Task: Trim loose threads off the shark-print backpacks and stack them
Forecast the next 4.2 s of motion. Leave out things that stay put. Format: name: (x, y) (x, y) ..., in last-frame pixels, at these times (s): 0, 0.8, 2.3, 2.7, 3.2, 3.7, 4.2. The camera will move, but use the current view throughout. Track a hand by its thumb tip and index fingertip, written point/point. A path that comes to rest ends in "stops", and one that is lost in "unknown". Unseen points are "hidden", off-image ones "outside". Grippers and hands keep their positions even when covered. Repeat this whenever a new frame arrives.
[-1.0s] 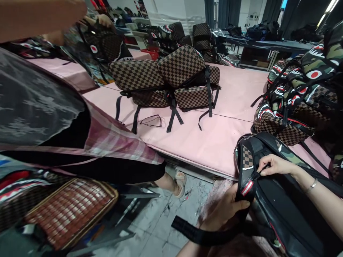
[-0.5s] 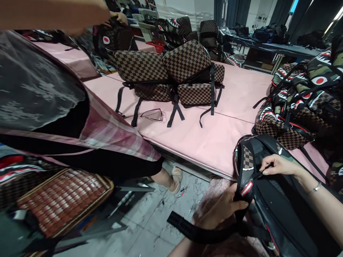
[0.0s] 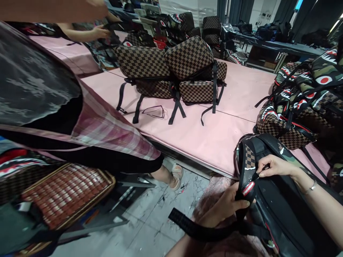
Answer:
shark-print backpack with black padded back: (289, 204) (290, 205) (302, 203) (305, 205) (301, 210) (299, 209) (298, 207)
red-handled thread snips: (263, 170) (262, 177) (271, 201) (279, 193) (272, 176) (270, 174) (269, 177)
right hand: (260, 177)/(259, 175) (259, 188)/(256, 185) (267, 185)/(268, 193) (273, 190)/(270, 184) (270, 180)/(264, 175) (269, 177)/(262, 173) (267, 179)/(261, 178)

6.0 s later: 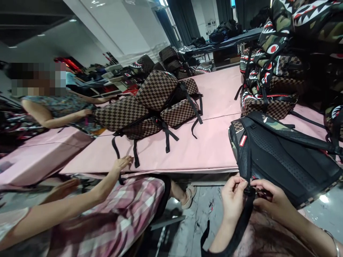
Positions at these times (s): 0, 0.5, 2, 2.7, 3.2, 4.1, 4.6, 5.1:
shark-print backpack with black padded back: (280, 158) (284, 156) (285, 161) (283, 157) (283, 157) (284, 157) (288, 159) (292, 161)
red-handled thread snips: (263, 193) (269, 185) (252, 200) (261, 180) (260, 179) (257, 191) (257, 188) (279, 194)
left hand: (245, 181)/(246, 185) (246, 181)/(247, 184) (246, 173)/(240, 182) (241, 170)/(242, 175) (242, 170)/(243, 176) (236, 177)/(240, 180) unknown
right hand: (255, 196)/(251, 185) (269, 185)/(263, 181) (258, 194)/(254, 197) (261, 178)/(257, 178) (259, 179)/(255, 178) (250, 194)/(250, 184) (252, 188)/(251, 184) (270, 194)/(267, 187)

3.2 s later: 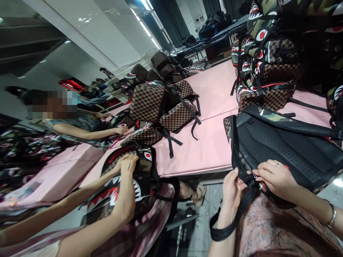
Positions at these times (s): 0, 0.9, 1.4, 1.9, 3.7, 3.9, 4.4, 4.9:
shark-print backpack with black padded back: (280, 150) (282, 150) (285, 152) (288, 155) (284, 150) stops
red-handled thread snips: (259, 175) (257, 187) (257, 184) (279, 188) (309, 188) (301, 182) (304, 189) outside
left hand: (239, 169)/(242, 173) (234, 176)/(239, 178) unknown
right hand: (257, 175)/(254, 175) (251, 191)/(250, 180) (252, 185)/(251, 181) (269, 189)/(267, 182) (291, 178)/(297, 185) (296, 181)/(294, 175) (303, 191)/(296, 184) (340, 161)/(335, 152)

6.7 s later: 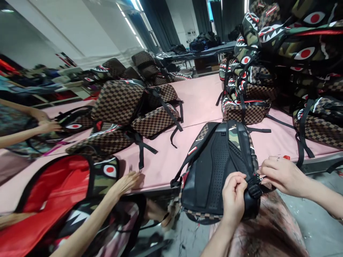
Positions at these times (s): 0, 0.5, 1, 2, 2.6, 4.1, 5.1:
red-handled thread snips: (264, 175) (266, 171) (271, 187) (259, 173) (258, 174) (259, 190) (273, 193)
left hand: (243, 181)/(246, 188) (240, 177)/(243, 177) (248, 170)/(242, 179) (240, 172)/(236, 178) (241, 172)/(237, 179) (244, 185)/(248, 187) (253, 187)/(254, 186)
right hand: (263, 180)/(261, 178) (270, 173)/(265, 172) (256, 189)/(260, 198) (258, 175)/(255, 175) (258, 175)/(256, 175) (250, 188)/(250, 189) (273, 194)/(269, 193)

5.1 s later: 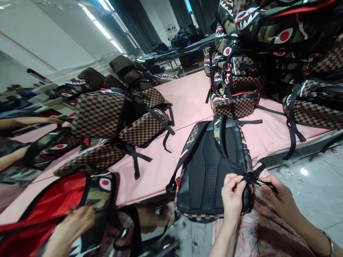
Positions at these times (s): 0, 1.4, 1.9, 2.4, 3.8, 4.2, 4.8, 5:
shark-print backpack with black padded back: (214, 168) (215, 168) (215, 168) (215, 168) (213, 171) (214, 172) stops
red-handled thread snips: (264, 184) (256, 182) (260, 183) (265, 177) (259, 180) (282, 196) (271, 202) (282, 201)
left hand: (244, 182)/(245, 180) (244, 178)/(244, 181) (243, 179)/(243, 182) (243, 176)/(241, 183) (238, 176)/(241, 183) (247, 187)/(253, 179) (177, 204)/(185, 193) (186, 198)/(194, 193)
right hand: (263, 186)/(260, 185) (259, 186)/(256, 184) (260, 185)/(258, 186) (264, 179)/(262, 178) (256, 181)/(254, 176) (266, 185)/(267, 195) (260, 196)/(265, 201) (268, 202)/(274, 204)

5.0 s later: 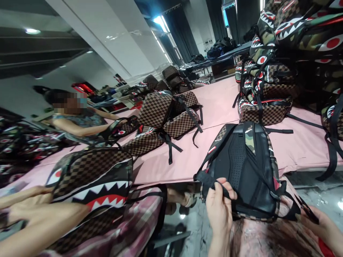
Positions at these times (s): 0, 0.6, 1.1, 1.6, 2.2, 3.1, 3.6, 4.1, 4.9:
shark-print backpack with black padded back: (241, 171) (242, 167) (243, 167) (244, 168) (244, 167) (243, 171) (240, 170) (247, 153) (246, 154)
red-handled thread snips: (314, 220) (291, 198) (288, 197) (300, 195) (293, 193) (297, 165) (282, 166) (295, 198) (300, 181)
left hand: (221, 182)/(225, 181) (278, 197)/(278, 204) (282, 198)/(281, 205) (283, 202)/(281, 197) (274, 194)/(272, 194) (204, 192)/(210, 196) (213, 185)/(206, 180) (263, 163)/(265, 161) (281, 166)/(283, 169)
right hand: (296, 216)/(302, 221) (288, 200)/(281, 194) (291, 202)/(286, 199) (282, 183)/(283, 187) (299, 196)/(291, 190) (288, 165)/(286, 159) (271, 157)/(274, 164) (284, 189)/(283, 192) (304, 185)/(299, 181)

